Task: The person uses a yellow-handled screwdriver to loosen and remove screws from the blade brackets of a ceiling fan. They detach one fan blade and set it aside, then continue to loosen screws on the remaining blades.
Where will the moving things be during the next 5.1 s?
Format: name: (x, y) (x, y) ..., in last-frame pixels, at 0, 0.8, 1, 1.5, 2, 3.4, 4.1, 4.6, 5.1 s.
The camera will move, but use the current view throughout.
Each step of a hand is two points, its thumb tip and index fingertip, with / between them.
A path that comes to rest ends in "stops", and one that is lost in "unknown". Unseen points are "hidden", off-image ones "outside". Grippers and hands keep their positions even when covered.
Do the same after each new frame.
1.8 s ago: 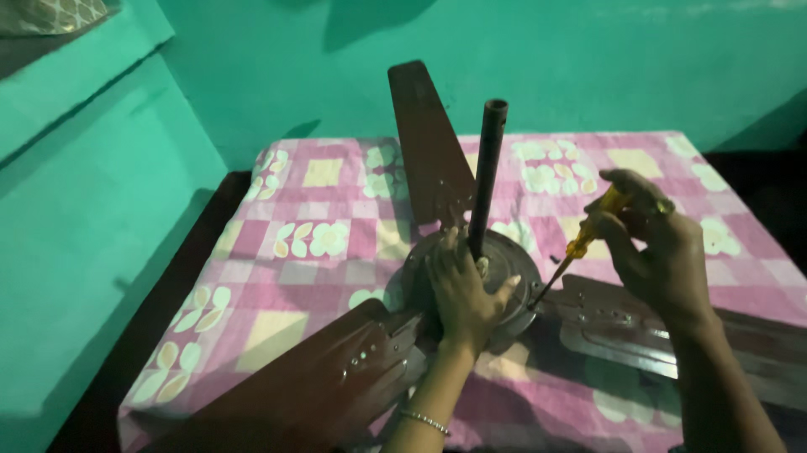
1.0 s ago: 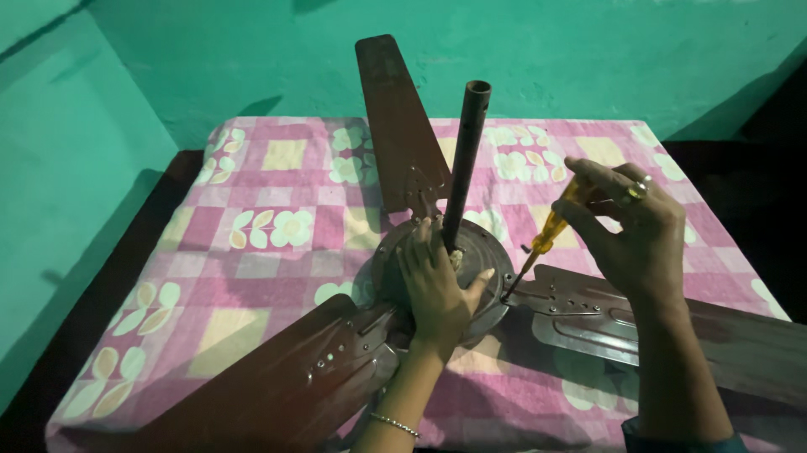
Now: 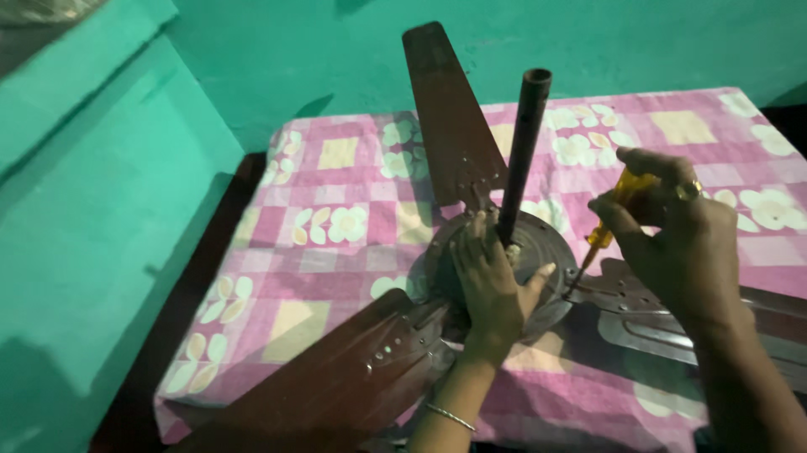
yellow-handled screwdriver: (601, 234) (610, 228) (616, 230) (620, 229) (612, 232) (630, 229) (643, 239) (633, 238) (630, 236)
right hand: (598, 203)/(630, 153) (618, 171)/(651, 137) (638, 171)/(655, 152) (649, 189)/(680, 155) (621, 171)/(660, 161) (631, 181)/(707, 164) (659, 209)/(708, 170) (637, 208)/(693, 164) (655, 193)/(688, 156)

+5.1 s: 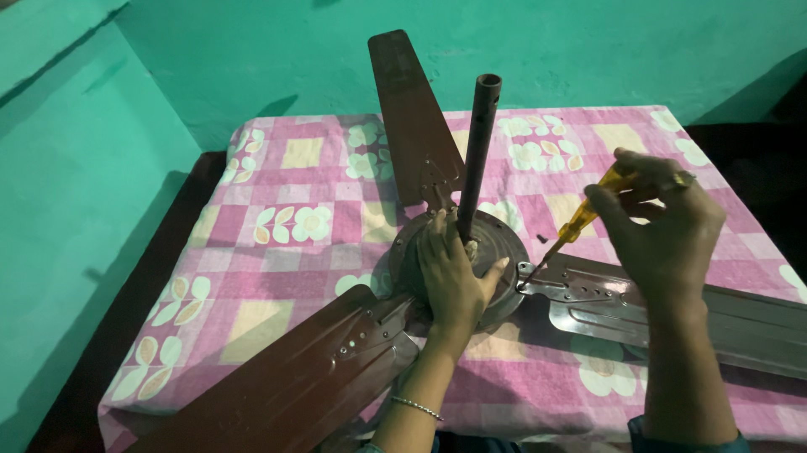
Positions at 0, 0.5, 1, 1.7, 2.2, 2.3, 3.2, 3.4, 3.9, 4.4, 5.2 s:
yellow-handled screwdriver: (574, 226) (555, 225) (564, 224) (563, 223) (551, 218) (550, 212) (558, 216) (562, 210) (560, 209) (558, 211) (557, 203)
left hand: (507, 262)/(451, 213) (508, 262)/(452, 213) (508, 261)/(453, 213) (506, 260)/(451, 212) (535, 251)/(496, 199) (557, 223)/(548, 182) (566, 215)/(564, 203) (570, 220)/(554, 205) (558, 218)/(550, 202) (562, 220)/(549, 202) (559, 211)/(555, 192)
right hand: (593, 187)/(618, 154) (563, 186)/(587, 149) (579, 181)/(614, 136) (566, 179)/(603, 160) (554, 178)/(575, 152) (554, 183)/(571, 150) (566, 191)/(577, 147) (563, 175)/(590, 136) (562, 181)/(582, 133) (560, 184)/(582, 142) (554, 192)/(584, 136)

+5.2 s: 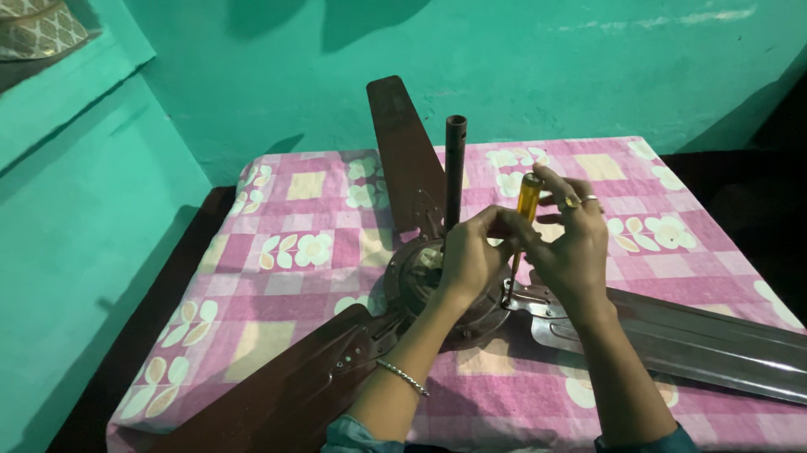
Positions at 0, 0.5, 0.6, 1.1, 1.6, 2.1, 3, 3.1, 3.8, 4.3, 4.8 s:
right hand: (518, 217)/(538, 168) (520, 211)/(542, 169) (529, 207)/(548, 162) (525, 212)/(545, 169) (525, 213)/(551, 160) (529, 208)/(552, 163) (528, 210)/(554, 163) (512, 221)/(552, 171) (522, 216)/(548, 169) (528, 215)/(562, 165) (520, 219)/(563, 172)

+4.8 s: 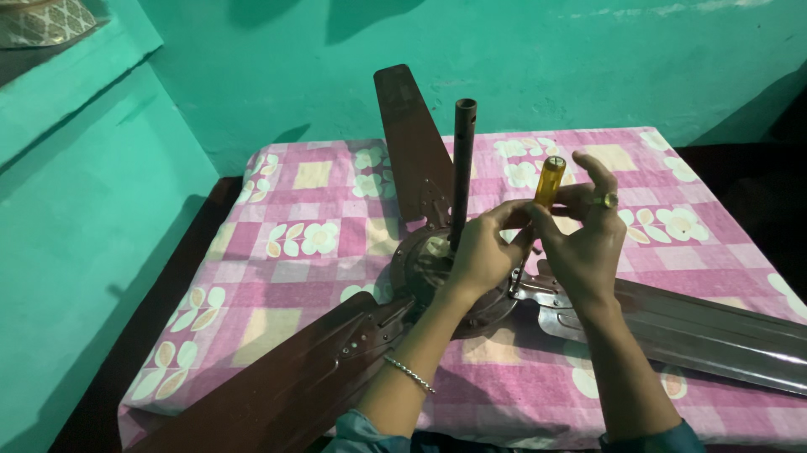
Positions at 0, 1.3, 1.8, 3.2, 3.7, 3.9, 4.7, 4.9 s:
yellow-handled screwdriver: (537, 218) (511, 204) (503, 208) (482, 240) (489, 247) (485, 256) (431, 241) (438, 246)
brown fan blade: (683, 330) (683, 330) (683, 330) (681, 280) (619, 254) (605, 251) (637, 243) (637, 243)
brown ceiling fan with downrod: (453, 277) (453, 277) (453, 277) (453, 277) (453, 277) (453, 277) (479, 283) (473, 280)
small dark screw: (512, 294) (512, 294) (516, 290) (540, 246) stops
left hand: (539, 231)/(538, 211) (525, 211)/(514, 202) (515, 212)/(508, 199) (501, 235)/(501, 234) (507, 248)/(508, 243) (504, 252)/(504, 242) (441, 242)/(440, 231) (428, 235)/(428, 227)
right hand: (531, 205)/(577, 157) (529, 252)/(529, 247) (525, 287)/(525, 271) (624, 202)/(639, 223) (602, 186)/(617, 201) (585, 198)/(597, 196) (503, 234)/(508, 235) (506, 235)/(507, 240)

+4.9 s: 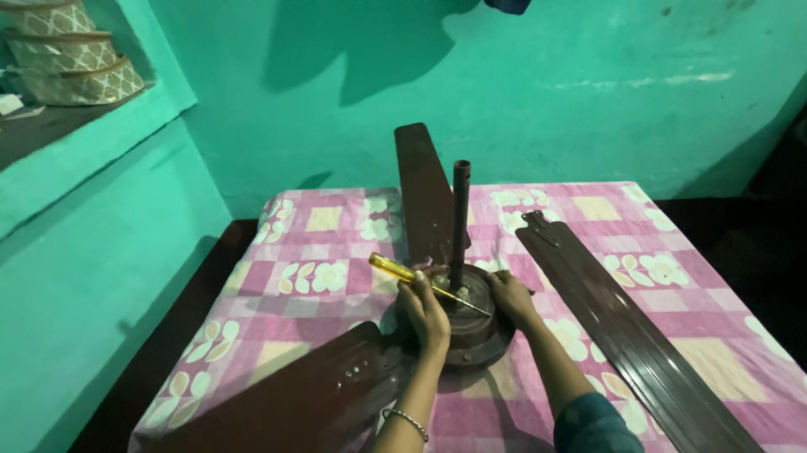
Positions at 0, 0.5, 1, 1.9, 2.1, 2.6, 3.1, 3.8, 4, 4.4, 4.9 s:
yellow-handled screwdriver: (426, 283) (414, 270) (415, 271) (426, 271) (416, 265) (451, 253) (536, 247) (546, 241) (536, 245) (531, 247) (529, 247)
brown ceiling fan with downrod: (459, 315) (457, 317) (450, 317) (450, 321) (448, 318) (441, 314) stops
left hand: (416, 272)/(417, 266) (412, 259)/(413, 257) (410, 262)/(417, 260) (428, 252)/(431, 261) (416, 247)/(422, 253) (460, 258)/(461, 243) (538, 258)/(534, 236) (491, 283)/(513, 259) (488, 282)/(512, 258) (491, 282)/(510, 261) (499, 279)/(510, 266)
right hand: (489, 273)/(491, 278) (508, 305)/(515, 310) (497, 263)/(511, 267) (511, 300)/(523, 296) (514, 302)/(523, 295) (507, 254)/(500, 245) (538, 240)/(529, 217) (555, 240)/(569, 186) (546, 244)/(556, 191) (540, 243)/(549, 190) (536, 244)/(542, 192)

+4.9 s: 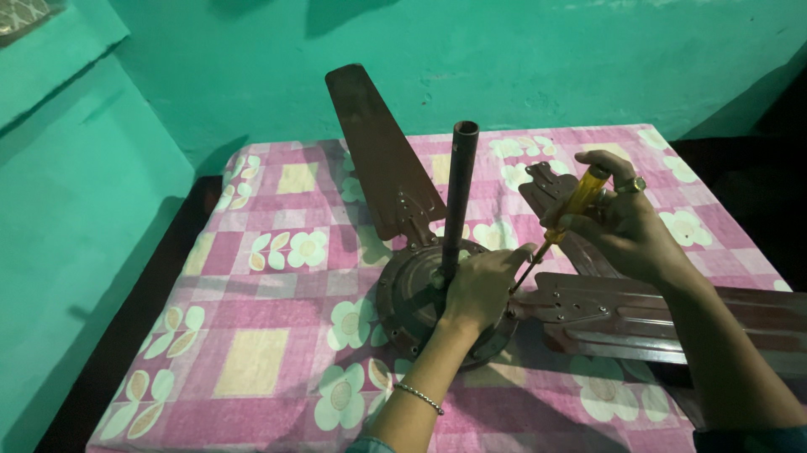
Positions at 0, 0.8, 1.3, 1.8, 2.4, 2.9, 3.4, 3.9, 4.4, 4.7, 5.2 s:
yellow-handled screwdriver: (561, 226) (550, 230) (553, 224) (555, 236) (541, 240) (548, 225) (538, 236) (545, 238) (544, 229) (534, 237) (541, 236)
left hand: (518, 260)/(533, 245) (508, 268)/(535, 243) (507, 267)/(520, 245) (489, 264)/(458, 228) (483, 261)/(480, 254) (481, 260)/(472, 251) (477, 263)/(470, 255) (472, 263)/(463, 259) (474, 262)/(466, 257) (475, 266)/(470, 263) (474, 268)/(469, 264)
right hand: (570, 223)/(582, 158) (558, 198)/(577, 160) (563, 181)/(589, 160) (556, 167)/(572, 184) (556, 161)/(543, 197) (566, 173)/(550, 168) (533, 201)/(560, 186) (556, 195)/(592, 174) (558, 194)/(580, 168) (539, 201)/(558, 180) (554, 191)/(581, 177)

